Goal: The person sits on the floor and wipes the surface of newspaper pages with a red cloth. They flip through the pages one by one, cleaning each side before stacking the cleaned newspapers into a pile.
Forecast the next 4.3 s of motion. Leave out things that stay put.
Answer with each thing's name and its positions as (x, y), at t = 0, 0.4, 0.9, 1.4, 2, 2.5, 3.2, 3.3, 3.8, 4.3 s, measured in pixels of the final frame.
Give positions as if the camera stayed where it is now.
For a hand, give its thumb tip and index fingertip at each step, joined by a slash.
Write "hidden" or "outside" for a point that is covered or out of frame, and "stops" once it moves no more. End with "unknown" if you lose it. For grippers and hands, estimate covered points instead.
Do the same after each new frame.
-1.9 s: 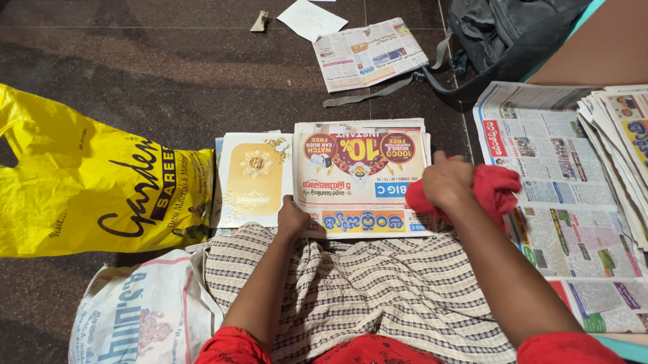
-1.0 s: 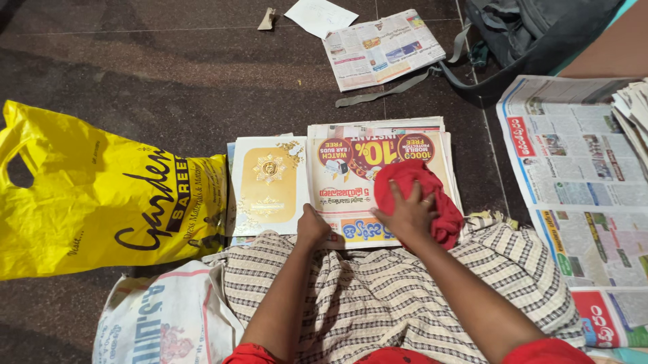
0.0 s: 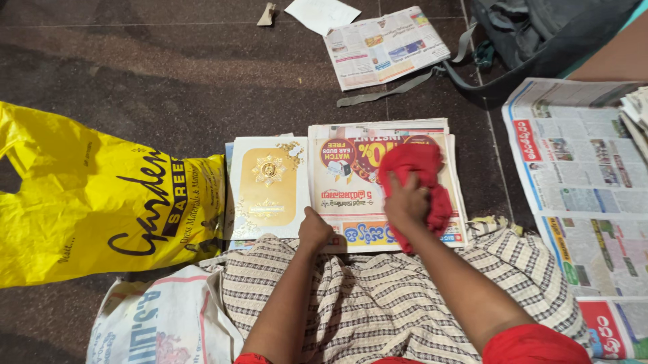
red cloth: (413, 188) (337, 186) (428, 165) (429, 211) (457, 205) (450, 208) (445, 200) (438, 202) (351, 215) (426, 194)
folded newspaper with red 10% discount ad: (385, 188) (386, 193) (381, 190) (381, 193) (409, 97) (359, 176) (378, 190) stops
left hand: (327, 226)/(313, 216) (326, 226)/(312, 218) (322, 229)/(311, 219) (323, 224)/(313, 217) (287, 151)/(291, 137) (296, 208)/(287, 204) (313, 224)/(309, 223) (311, 222)/(309, 222) (311, 226)/(304, 224) (310, 224)/(303, 214)
right hand: (389, 201)/(393, 173) (329, 196)/(317, 173) (410, 170)/(417, 144) (416, 240)/(412, 209) (456, 209)/(475, 188) (443, 215)/(457, 191) (434, 211)/(437, 184) (411, 213)/(422, 187) (350, 234)/(336, 209) (404, 207)/(407, 179)

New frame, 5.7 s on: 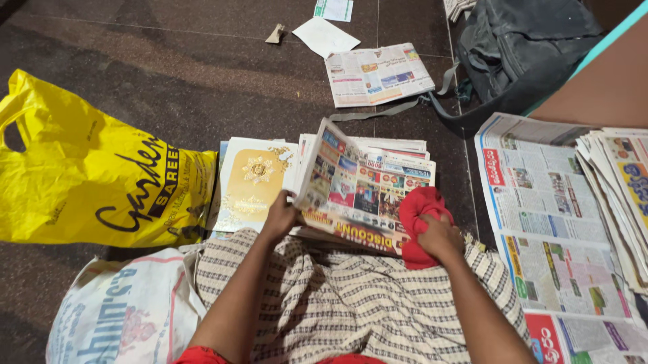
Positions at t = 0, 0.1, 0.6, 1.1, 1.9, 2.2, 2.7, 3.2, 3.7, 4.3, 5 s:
red cloth: (425, 224) (421, 225) (396, 241) (394, 244) (394, 244) (394, 244) (394, 244) (394, 244) (394, 244) (393, 242) (387, 240)
folded newspaper with red 10% discount ad: (361, 192) (354, 198) (291, 134) (414, 219) outside outside outside outside outside outside outside
folded newspaper with pink and purple phone ads: (397, 160) (397, 160) (397, 160) (397, 160) (397, 160) (397, 160) (397, 160) (397, 160) (397, 160) (397, 160) (363, 203)
left hand: (294, 211)/(295, 198) (291, 199)/(291, 184) (210, 175)/(201, 156) (248, 176)/(247, 159) (331, 193)/(328, 179) (285, 219)/(285, 218) (265, 214)/(268, 212) (266, 216)/(269, 213) (293, 226)/(284, 219) (301, 231)/(299, 229) (293, 226)/(290, 219)
right hand: (420, 236)/(422, 214) (421, 236)/(417, 218) (400, 240)/(403, 210) (464, 194)/(465, 179) outside outside outside outside outside (371, 254)/(381, 222) (378, 272)/(384, 229)

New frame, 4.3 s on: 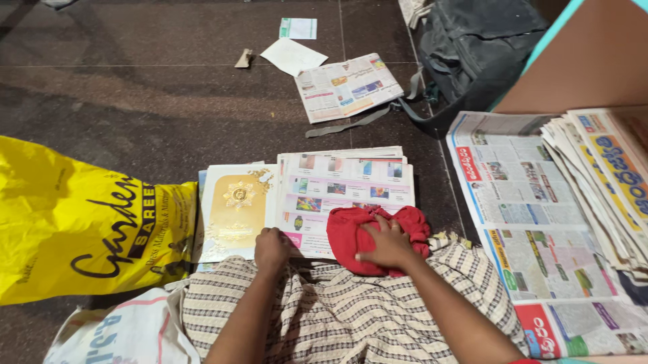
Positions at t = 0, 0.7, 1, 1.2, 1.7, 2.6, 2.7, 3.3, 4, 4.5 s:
red cloth: (375, 238) (369, 236) (370, 236) (370, 236) (371, 236) (388, 223) (389, 220) (366, 218) (309, 231) (375, 209)
left hand: (284, 238)/(281, 236) (275, 234)/(272, 227) (279, 244)/(269, 237) (279, 250)/(269, 241) (284, 246)/(272, 237) (286, 232)/(276, 209) (288, 232)/(279, 207) (276, 232)/(274, 229) (277, 240)/(278, 240) (277, 235)/(278, 238)
right hand: (354, 252)/(361, 219) (364, 269)/(365, 226) (363, 270)/(366, 227) (364, 270)/(366, 227) (364, 269)/(367, 227) (390, 208)/(398, 196) (402, 200)/(403, 190) (354, 223)/(377, 193) (309, 251)/(305, 220) (362, 221)/(369, 194)

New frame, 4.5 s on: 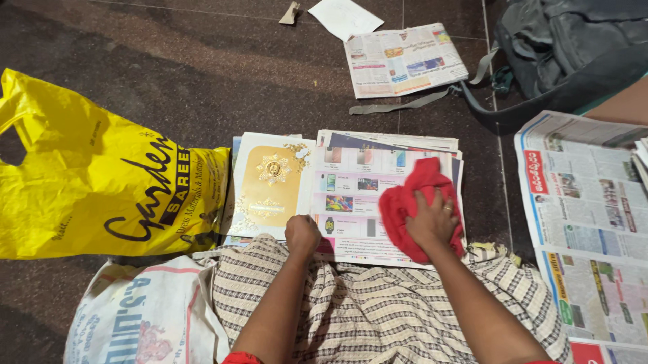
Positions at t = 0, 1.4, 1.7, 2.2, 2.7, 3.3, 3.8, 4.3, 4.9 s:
red cloth: (421, 208) (416, 227) (382, 242) (437, 229) (447, 225) (449, 227) (446, 225) (457, 220) (357, 215)
folded newspaper with pink and purple phone ads: (382, 203) (381, 203) (382, 207) (377, 201) (372, 151) (352, 164) (350, 177) (366, 186) (376, 193)
left hand: (312, 221)/(312, 224) (308, 228)/(310, 228) (308, 223)/(305, 217) (313, 218)/(306, 204) (326, 150)/(342, 118) (281, 175)/(269, 155) (310, 226)/(289, 219) (309, 235)/(300, 208) (310, 227)/(307, 213)
right hand: (405, 219)/(417, 191) (398, 242)/(405, 212) (375, 269)/(367, 236) (440, 235)/(454, 213) (459, 224)/(479, 211) (458, 227)/(477, 213) (456, 226)/(475, 209) (466, 218)/(487, 203) (332, 245)/(334, 203)

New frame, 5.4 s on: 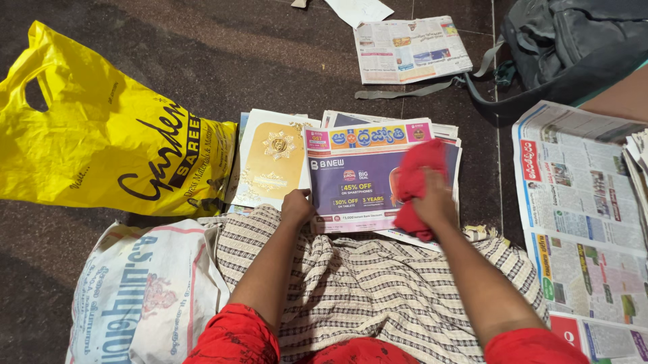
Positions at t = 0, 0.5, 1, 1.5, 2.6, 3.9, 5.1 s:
red cloth: (421, 186) (338, 186) (383, 155) (418, 172) (436, 196) (409, 208) hidden
folded newspaper with pink and purple phone ads: (373, 176) (378, 173) (377, 169) (375, 165) (377, 173) (370, 127) (556, 232)
left hand: (312, 207)/(308, 192) (313, 208)/(310, 195) (308, 207)/(304, 194) (309, 201)/(301, 185) (323, 190)/(319, 165) (272, 111)/(276, 117) (326, 165)/(318, 147)
right hand: (415, 200)/(428, 165) (337, 213)/(317, 184) (380, 172)/(374, 141) (408, 196)/(412, 164) (432, 217)/(438, 187) (403, 230)/(415, 203) (526, 221)/(522, 213)

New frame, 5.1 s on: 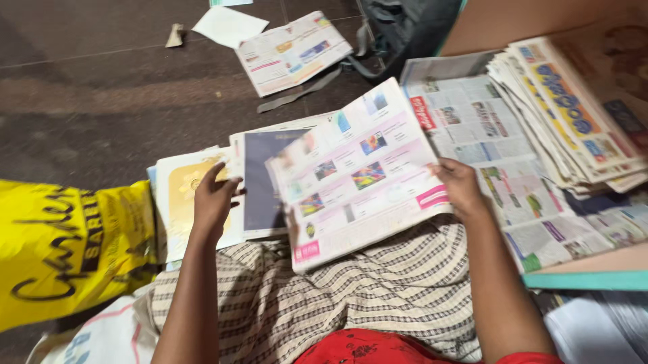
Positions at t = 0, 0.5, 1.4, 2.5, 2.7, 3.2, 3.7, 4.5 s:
red cloth: hidden (348, 197) (348, 197) (346, 196) (366, 194) (364, 198) (362, 194) (277, 209)
folded newspaper with pink and purple phone ads: (359, 177) (566, 91) (540, 93) (540, 93) (540, 93) (540, 93) hidden hidden
folded newspaper with navy blue page: (267, 182) (267, 182) (267, 182) (277, 214) (267, 235) (221, 279) (212, 225) (216, 211)
left hand: (236, 180)/(225, 165) (255, 212)/(247, 203) (253, 220)/(249, 213) (250, 221)/(246, 210) (251, 224)/(243, 213) (248, 231)/(246, 234) (247, 226)/(245, 218) (252, 226)/(247, 224)
right hand: (433, 168)/(429, 162) (605, 177)/(607, 163) (493, 146)/(505, 137) (346, 198)/(359, 177) (371, 178)/(373, 170) (360, 167)/(381, 158) (332, 194)/(350, 170) (266, 225)/(246, 200)

